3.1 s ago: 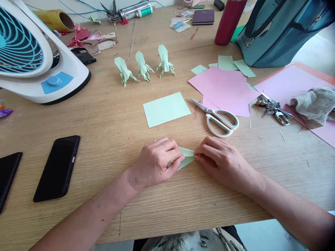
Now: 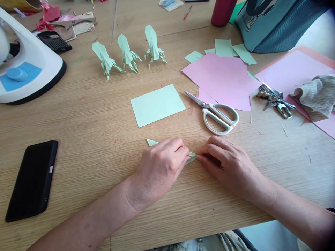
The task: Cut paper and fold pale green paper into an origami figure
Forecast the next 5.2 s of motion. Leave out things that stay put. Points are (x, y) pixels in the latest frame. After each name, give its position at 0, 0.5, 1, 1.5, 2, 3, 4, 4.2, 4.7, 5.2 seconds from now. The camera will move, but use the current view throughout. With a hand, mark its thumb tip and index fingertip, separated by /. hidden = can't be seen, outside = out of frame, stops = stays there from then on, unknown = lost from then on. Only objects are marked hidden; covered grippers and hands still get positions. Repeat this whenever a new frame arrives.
pale green folded paper triangle: (191, 157) (180, 160) (180, 159) (180, 159) (180, 159) (174, 158) (172, 158) (169, 158) stops
left hand: (186, 156)/(184, 160) (176, 151)/(173, 157) (175, 150)/(171, 156) (175, 149)/(171, 155) (175, 149)/(170, 156) (168, 146)/(164, 151) (167, 145)/(164, 151) (165, 146)/(158, 153) (159, 147)/(152, 154) (159, 146)/(152, 153)
right hand: (200, 155)/(200, 159) (199, 153)/(202, 159) (210, 157)/(206, 159) (212, 170)/(198, 160) (209, 168)/(201, 159) (210, 168)/(201, 161) (201, 167)/(192, 157) stops

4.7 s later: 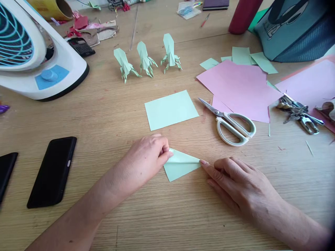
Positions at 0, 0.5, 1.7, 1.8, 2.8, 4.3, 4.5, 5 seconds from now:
pale green folded paper triangle: (178, 164) (178, 164) (175, 156) (176, 156) (177, 156) (183, 163) (178, 163) (177, 163)
left hand: (170, 152)/(163, 158) (170, 151)/(163, 158) (184, 187)/(189, 162) (186, 189)/(189, 161) (190, 192)/(191, 161) (190, 198)/(180, 159) (182, 197)/(171, 159) (167, 167)/(169, 151)
right hand: (214, 178)/(204, 166) (215, 177)/(204, 165) (212, 177)/(204, 170) (212, 177)/(204, 170) (207, 178)/(194, 163) (213, 181)/(205, 164) (212, 181)/(205, 163) (195, 163)/(198, 162)

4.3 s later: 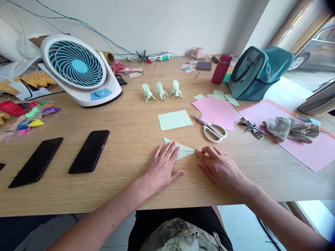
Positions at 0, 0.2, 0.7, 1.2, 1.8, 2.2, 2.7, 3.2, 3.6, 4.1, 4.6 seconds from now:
pale green folded paper triangle: (181, 151) (178, 150) (177, 150) (178, 158) (172, 131) (177, 136) (178, 136) (178, 136) (177, 135) (171, 131) (169, 132)
left hand: (185, 172)/(180, 149) (180, 171)/(174, 148) (171, 151)/(173, 141) (179, 150)/(175, 150) (175, 131)/(172, 132) (179, 138)/(175, 140) (178, 139)/(175, 142) (178, 139)/(176, 142) (177, 138)/(172, 141) (171, 131)/(163, 135) (166, 126)/(162, 132)
right hand: (200, 161)/(196, 153) (200, 162)/(196, 152) (189, 151)/(191, 151) (185, 154)/(187, 152) (176, 135)/(181, 139) (174, 140)/(179, 144) (174, 142)/(177, 144) (175, 142)/(178, 145) (176, 143)/(182, 146) (178, 143)/(184, 147) (178, 146)/(184, 149)

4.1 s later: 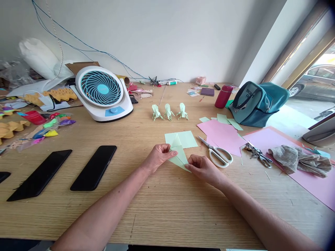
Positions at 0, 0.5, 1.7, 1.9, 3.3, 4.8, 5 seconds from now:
pale green folded paper triangle: (178, 153) (177, 153) (176, 155) (177, 155) (182, 154) (185, 170) (183, 169)
left hand: (179, 153)/(171, 156) (174, 147)/(170, 153) (174, 146)/(169, 153) (174, 146)/(169, 153) (187, 163)/(181, 163) (185, 158)/(178, 164) (184, 157)/(178, 162)
right hand: (185, 165)/(191, 170) (185, 169)/(191, 172) (186, 174)/(191, 176) (186, 175)/(191, 177) (183, 170)/(192, 175) (188, 159)/(194, 172) (189, 158)/(195, 172)

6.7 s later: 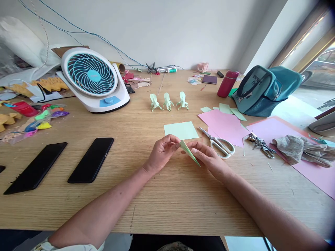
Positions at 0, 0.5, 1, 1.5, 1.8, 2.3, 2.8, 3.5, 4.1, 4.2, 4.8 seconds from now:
pale green folded paper triangle: (189, 152) (183, 143) (185, 148) (180, 153) (182, 162) (182, 145) (184, 147) (188, 157) (187, 152) stops
left hand: (182, 143)/(180, 146) (175, 141)/(176, 142) (178, 144)/(178, 145) (179, 140)/(175, 138) (187, 149)/(184, 150) (160, 126)/(174, 135) (164, 129)/(173, 137) (185, 153)/(181, 156) (185, 151)/(183, 155) (184, 151)/(182, 156) (184, 151)/(185, 154)
right hand: (192, 149)/(186, 149) (192, 147)/(187, 144) (188, 154)/(185, 156) (191, 151)/(189, 144) (190, 153)/(191, 146) (193, 147)/(196, 150) (193, 149)/(197, 152) (192, 152)/(198, 155) stops

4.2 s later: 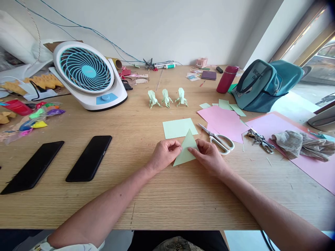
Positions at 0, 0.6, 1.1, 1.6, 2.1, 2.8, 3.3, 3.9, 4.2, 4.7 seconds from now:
left hand: (183, 148)/(181, 153) (183, 148)/(184, 151) (181, 147)/(181, 151) (185, 148)/(182, 150) (187, 150)/(182, 150) (185, 145)/(186, 148) (187, 145)/(186, 147) (187, 147)/(188, 145) (185, 145)/(185, 142) (181, 140)/(181, 135)
right hand: (188, 149)/(195, 153) (189, 147)/(195, 152) (190, 149)/(195, 154) (194, 152)/(188, 149) (194, 153)/(187, 151) (192, 149)/(188, 153) (194, 149)/(188, 153) (194, 149)/(188, 153) (195, 146)/(189, 142) (181, 152)/(184, 161)

